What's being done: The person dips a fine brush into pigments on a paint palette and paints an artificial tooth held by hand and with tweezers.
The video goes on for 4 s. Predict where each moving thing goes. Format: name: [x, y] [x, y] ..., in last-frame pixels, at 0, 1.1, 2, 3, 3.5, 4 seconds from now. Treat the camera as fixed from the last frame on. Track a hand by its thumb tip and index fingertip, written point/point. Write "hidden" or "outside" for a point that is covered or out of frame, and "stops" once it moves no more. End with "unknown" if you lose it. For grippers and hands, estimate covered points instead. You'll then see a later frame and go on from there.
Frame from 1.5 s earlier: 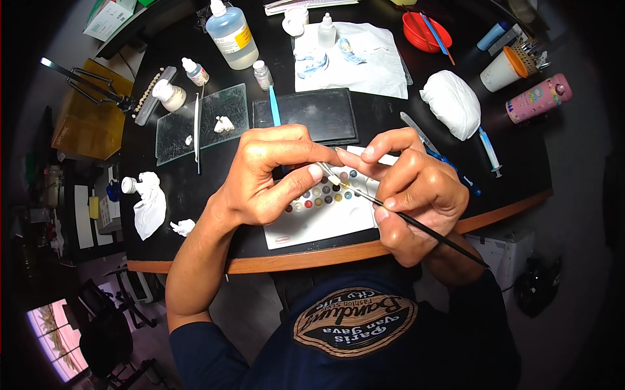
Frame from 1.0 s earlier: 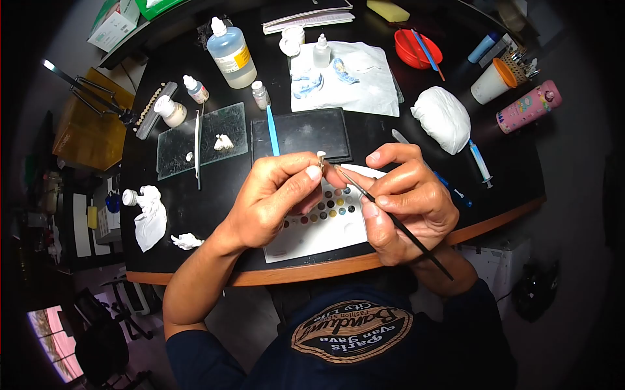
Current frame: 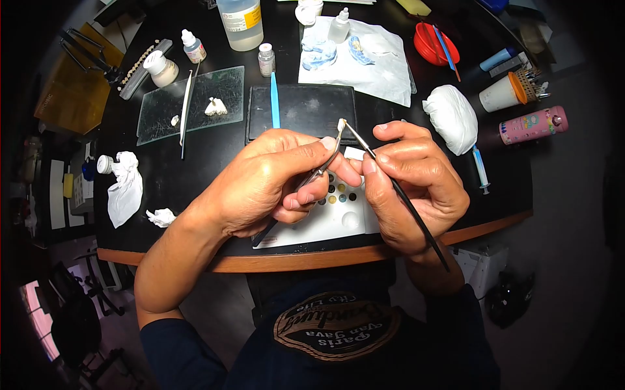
fine black paintbrush: [400, 193] [410, 202] [410, 225] [362, 214] [361, 224] hidden
metal tweezers: hidden [311, 175] [305, 160] [286, 139] [280, 139] [279, 140]
white artificial tooth: hidden [352, 116] [300, 101] [280, 99] [276, 113] [276, 116]
right hand: [365, 169]/[378, 167] [378, 174]/[398, 164] [363, 184]/[399, 177] [319, 165]/[343, 173] [315, 179]/[345, 183] unknown

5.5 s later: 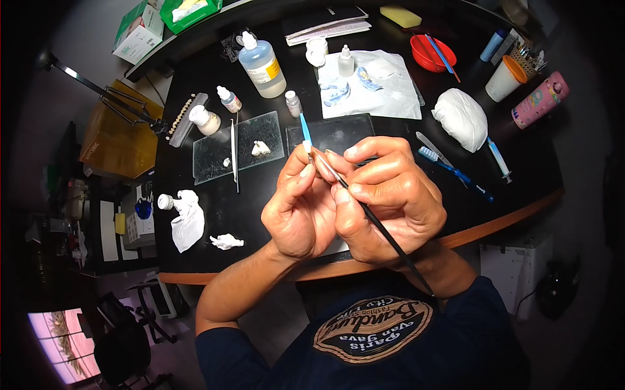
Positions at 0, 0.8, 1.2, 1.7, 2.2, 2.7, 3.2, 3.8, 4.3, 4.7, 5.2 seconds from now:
fine black paintbrush: [373, 218] [415, 154] [362, 202] [366, 207] [423, 221] [426, 219] [426, 213] [434, 225] [432, 237] [430, 238] [444, 227]
metal tweezers: [312, 166] [326, 177] [325, 175] [324, 174] [328, 180] [331, 181] [331, 183] [359, 165] [367, 174] stops
white artificial tooth: [307, 146] [304, 116] [304, 116] [313, 119] [325, 140] [328, 143] [328, 145] [372, 160] [379, 176] [380, 180] [375, 181]
left hand: [300, 172]/[317, 172] [298, 139]/[320, 141] [299, 139]/[320, 141] [299, 141]/[327, 144] [306, 163]/[341, 167] [308, 167]/[343, 170] [307, 166]/[345, 168] [354, 174]/[358, 161] [350, 178]/[360, 168] [353, 182]/[364, 172] [345, 180]/[362, 167]
right hand: [337, 195]/[355, 194] [373, 170]/[382, 158] [368, 189]/[369, 169] [364, 202]/[359, 180] [387, 196]/[390, 160] [383, 200]/[386, 161] [380, 197]/[385, 164] [411, 219]/[411, 211] [409, 230]/[411, 230] [407, 232]/[409, 231] [427, 221]/[427, 215]

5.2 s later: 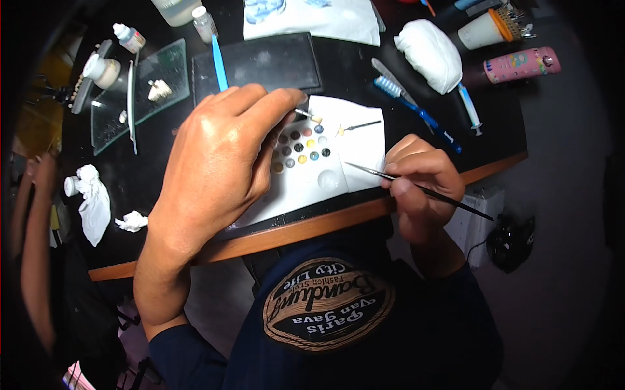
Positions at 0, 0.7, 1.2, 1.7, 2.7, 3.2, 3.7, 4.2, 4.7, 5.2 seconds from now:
fine black paintbrush: [420, 189] [417, 154] [398, 170] [396, 171] [394, 169] [397, 176] [399, 179] [388, 178] [390, 181] [397, 184]
metal tweezers: [302, 112] [261, 87] [271, 93] [271, 93] [271, 94] [271, 94] [266, 92] [268, 92] [270, 94] [276, 104]
white artificial tooth: [316, 118] [275, 96] [281, 101] [281, 101] [282, 102] [282, 103] [277, 100] [278, 100] [282, 104] [291, 114]
left hand: [270, 118]/[296, 98] [258, 101]/[293, 69] [270, 105]/[298, 80] [273, 103]/[301, 80] [277, 105]/[292, 84] [276, 106]/[292, 86] [276, 99]/[298, 88] [277, 100]/[297, 88] [280, 105]/[296, 90] [267, 116]/[287, 96]
right hand: [394, 178]/[395, 171] [350, 132]/[386, 125] [342, 140]/[373, 143] [331, 139]/[372, 150] [334, 139]/[364, 149] [341, 148]/[375, 156] [338, 153]/[377, 159] [327, 146]/[362, 153] [340, 153]/[371, 154] [337, 156]/[374, 162]

